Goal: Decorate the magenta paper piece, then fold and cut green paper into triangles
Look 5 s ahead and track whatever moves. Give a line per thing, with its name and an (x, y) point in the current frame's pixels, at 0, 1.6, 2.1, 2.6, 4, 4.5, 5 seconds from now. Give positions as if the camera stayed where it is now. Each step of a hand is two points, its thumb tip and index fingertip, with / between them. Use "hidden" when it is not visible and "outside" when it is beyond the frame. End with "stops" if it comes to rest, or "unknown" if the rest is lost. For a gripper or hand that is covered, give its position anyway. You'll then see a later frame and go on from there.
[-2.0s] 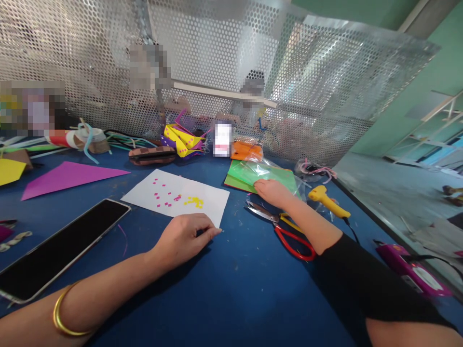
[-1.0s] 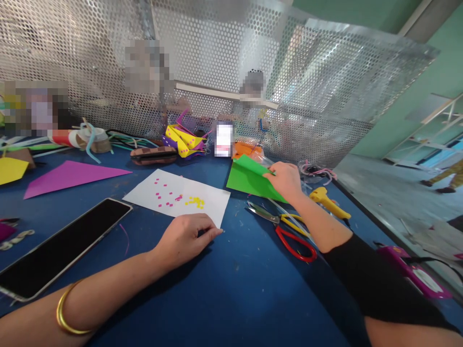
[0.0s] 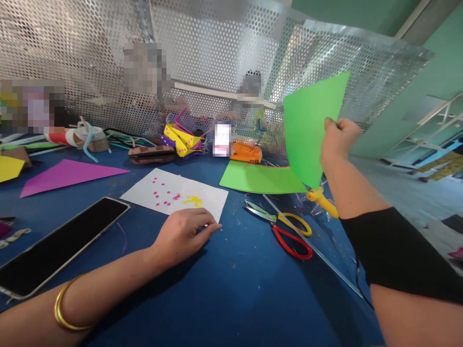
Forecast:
bright green paper sheet: (313, 127) (260, 152) (263, 123) (299, 138) (185, 165) (195, 168) (203, 174)
clear plastic sleeve: hidden hidden (318, 196) (305, 190) (294, 152) (304, 147) (304, 164)
right hand: (328, 119)/(331, 129) (267, 159)/(269, 166) (288, 116)/(298, 128) (344, 155)/(338, 164) (325, 158)/(318, 154) (326, 122)/(331, 118) (310, 152)/(319, 147)

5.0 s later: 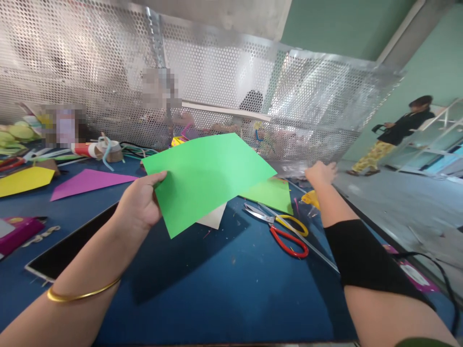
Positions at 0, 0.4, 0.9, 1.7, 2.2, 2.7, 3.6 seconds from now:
bright green paper sheet: (206, 178) (233, 195) (287, 166) (272, 186) (240, 270) (235, 201) (257, 308)
left hand: (168, 178)/(175, 169) (194, 187)/(197, 177) (202, 223)/(210, 218) (185, 168)/(192, 168) (223, 236)/(222, 235) (216, 201)/(217, 198) (201, 240)/(214, 237)
right hand: (304, 158)/(311, 154) (276, 184)/(274, 186) (321, 184)/(318, 180) (321, 190)/(316, 181) (285, 224)/(279, 216) (278, 197)/(272, 206) (291, 252)/(279, 238)

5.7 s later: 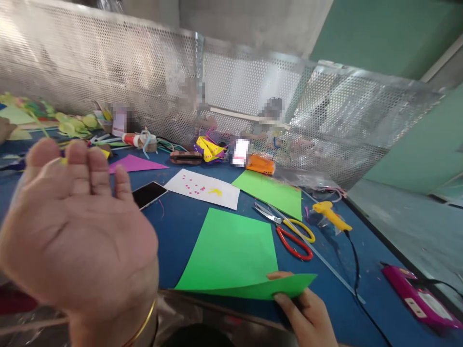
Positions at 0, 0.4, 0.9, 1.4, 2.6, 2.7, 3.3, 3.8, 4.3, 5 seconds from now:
bright green paper sheet: (235, 255) (239, 257) (239, 257) (242, 246) (240, 244) (240, 244) (238, 243) stops
right hand: (275, 290)/(268, 283) (278, 289)/(269, 290) (278, 286)/(270, 281) (276, 261)/(272, 259) (267, 239)/(275, 229) (269, 238)/(275, 227) (267, 235)/(273, 226) (265, 232)/(274, 223) (267, 235)/(270, 226) (265, 235)/(268, 229)

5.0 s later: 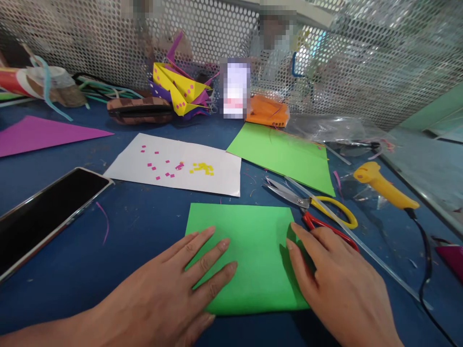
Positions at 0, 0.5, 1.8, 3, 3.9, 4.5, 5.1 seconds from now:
bright green paper sheet: (245, 256) (250, 254) (250, 254) (246, 256) (247, 263) (245, 261) (247, 268)
left hand: (224, 313)/(237, 275) (220, 312)/(240, 275) outside/(228, 306) outside/(226, 313) outside/(232, 319) outside/(226, 321) outside/(190, 322)
right hand: (292, 244)/(292, 225) (239, 343)/(233, 286) outside/(247, 303) (296, 346)/(289, 291) outside/(238, 324) outside/(299, 313) (298, 343)/(279, 304)

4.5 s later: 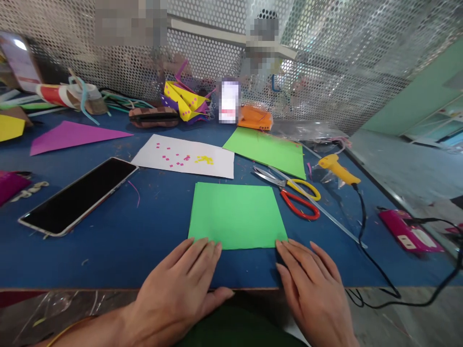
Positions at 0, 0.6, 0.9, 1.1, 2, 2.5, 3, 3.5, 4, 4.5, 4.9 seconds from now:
bright green paper sheet: (236, 215) (237, 216) (240, 207) (245, 202) (249, 213) (254, 217) (250, 225) (246, 231) (244, 233) (260, 216) (255, 210)
left hand: (232, 284)/(223, 249) (200, 277)/(200, 245) (201, 199)/(195, 182) (206, 174)/(205, 175) (224, 169)/(229, 165) (229, 178)/(233, 177) (231, 178)/(232, 184) (228, 179)/(222, 194) (227, 182)/(222, 195) (223, 170)/(213, 176) (227, 168)/(222, 172)
right hand: (279, 266)/(272, 245) (270, 256)/(258, 238) (257, 243)/(244, 229) (271, 235)/(259, 223) (263, 131)/(256, 136) (248, 159)/(243, 162) (240, 170)/(247, 179) (235, 170)/(236, 179) (231, 173)/(235, 184) (261, 145)/(268, 160) (265, 142)/(270, 157)

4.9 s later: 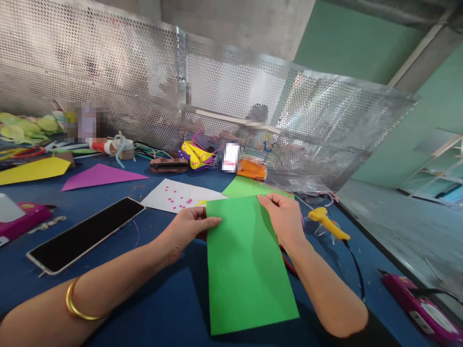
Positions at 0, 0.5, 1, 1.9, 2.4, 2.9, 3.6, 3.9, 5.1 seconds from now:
bright green paper sheet: (247, 262) (248, 265) (245, 263) (248, 258) (250, 252) (250, 245) (253, 236) (247, 223) (228, 182)
left hand: (224, 217)/(220, 219) (223, 212)/(220, 227) (216, 206)/(215, 222) (227, 223)/(223, 237) (233, 238)/(229, 249) (235, 248)/(233, 249) (235, 260)/(235, 261) (230, 244)/(228, 247) (223, 219)/(217, 230)
right hand: (257, 196)/(263, 209) (258, 196)/(263, 208) (255, 197)/(259, 208) (263, 194)/(265, 204) (266, 193)/(267, 202) (268, 191)/(267, 197) (273, 191)/(277, 193) (269, 188)/(269, 193) (253, 204)/(258, 212)

